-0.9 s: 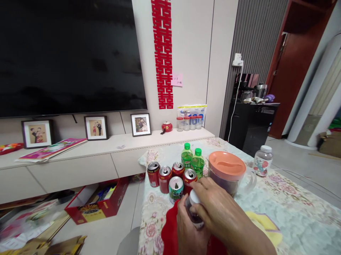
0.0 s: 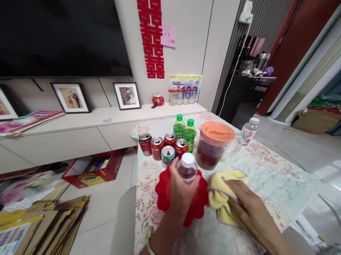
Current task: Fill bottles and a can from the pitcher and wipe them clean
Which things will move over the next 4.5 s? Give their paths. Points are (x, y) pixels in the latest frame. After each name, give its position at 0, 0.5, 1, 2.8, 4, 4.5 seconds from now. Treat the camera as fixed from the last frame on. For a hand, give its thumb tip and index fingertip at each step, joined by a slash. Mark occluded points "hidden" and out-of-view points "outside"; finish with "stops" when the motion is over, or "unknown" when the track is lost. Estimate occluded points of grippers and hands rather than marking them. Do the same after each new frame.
small clear bottle with white cap: (187, 170) hidden hidden (180, 173) (175, 180) (178, 183)
yellow cloth with purple trim: (226, 193) (186, 169) (186, 165) (195, 186) (191, 192) (188, 190)
right hand: (231, 195)/(219, 183) (185, 170)/(188, 151) (185, 153)/(180, 150) (200, 177)/(194, 162) (193, 182)/(186, 166) (191, 186)/(182, 172)

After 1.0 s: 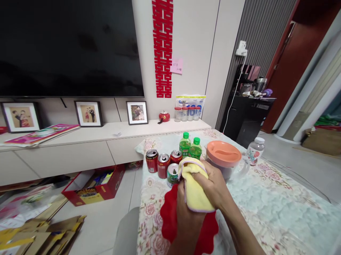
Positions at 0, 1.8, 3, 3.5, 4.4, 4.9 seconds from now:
small clear bottle with white cap: hidden (188, 195) (183, 202) (186, 206) (188, 203) (187, 203)
yellow cloth with purple trim: (196, 186) (204, 210) (201, 217) (197, 215) (199, 230) (207, 228)
left hand: (205, 197)/(190, 181) (190, 198)/(177, 185) (188, 202)/(178, 185) (189, 206)/(179, 190) (188, 205)/(179, 186) (196, 208)/(183, 186)
right hand: (193, 172)/(188, 170) (209, 200)/(202, 183) (202, 205)/(194, 187) (199, 211)/(189, 194) (201, 212)/(190, 198) (211, 213)/(205, 192)

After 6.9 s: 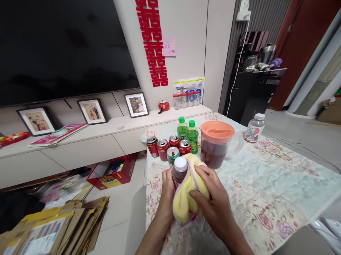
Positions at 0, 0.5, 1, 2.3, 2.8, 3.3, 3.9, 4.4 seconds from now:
small clear bottle with white cap: (180, 174) (183, 175) (164, 166) (189, 181) (191, 183) (193, 186) (181, 181) (178, 175)
yellow cloth with purple trim: (188, 191) (195, 193) (211, 178) (196, 203) (200, 210) (208, 203) (195, 203) (186, 202)
left hand: (186, 183)/(178, 167) (195, 189)/(180, 169) (177, 175)/(159, 159) (193, 186)/(186, 170) unknown
right hand: (193, 187)/(192, 169) (200, 188)/(189, 176) (215, 172)/(213, 157) (198, 184)/(198, 167) (207, 198)/(207, 175) (214, 179)/(214, 164) (193, 180)/(187, 169) (190, 188)/(190, 166)

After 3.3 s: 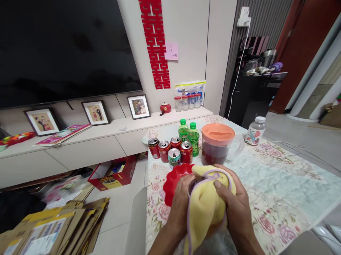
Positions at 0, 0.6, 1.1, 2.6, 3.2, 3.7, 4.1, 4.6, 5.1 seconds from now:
small clear bottle with white cap: (194, 187) (182, 182) (179, 176) (181, 179) (179, 180) (180, 176) (183, 180) stops
yellow cloth with purple trim: (208, 203) (195, 205) (186, 202) (192, 203) (192, 204) (185, 200) (191, 206) (190, 200) (191, 204)
left hand: (202, 193)/(196, 177) (191, 193)/(177, 169) (178, 176)/(175, 169) (191, 195)/(180, 173) (188, 192)/(176, 169) (181, 181)/(178, 174) (183, 194)/(176, 171) (188, 191)/(178, 172) unknown
right hand: (214, 180)/(215, 165) (194, 181)/(187, 170) (191, 189)/(191, 167) (191, 190)/(185, 168) (197, 194)/(187, 170) (192, 190)/(192, 166) (196, 193)/(188, 173) (195, 192)/(192, 169) (192, 194)/(185, 173)

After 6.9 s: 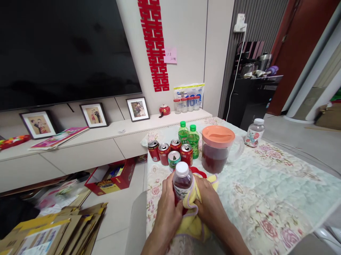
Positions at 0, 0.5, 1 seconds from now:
yellow cloth with purple trim: (193, 210) (190, 197) (194, 208)
left hand: (183, 199)/(176, 171) (180, 184)/(177, 178) (189, 196)/(181, 177)

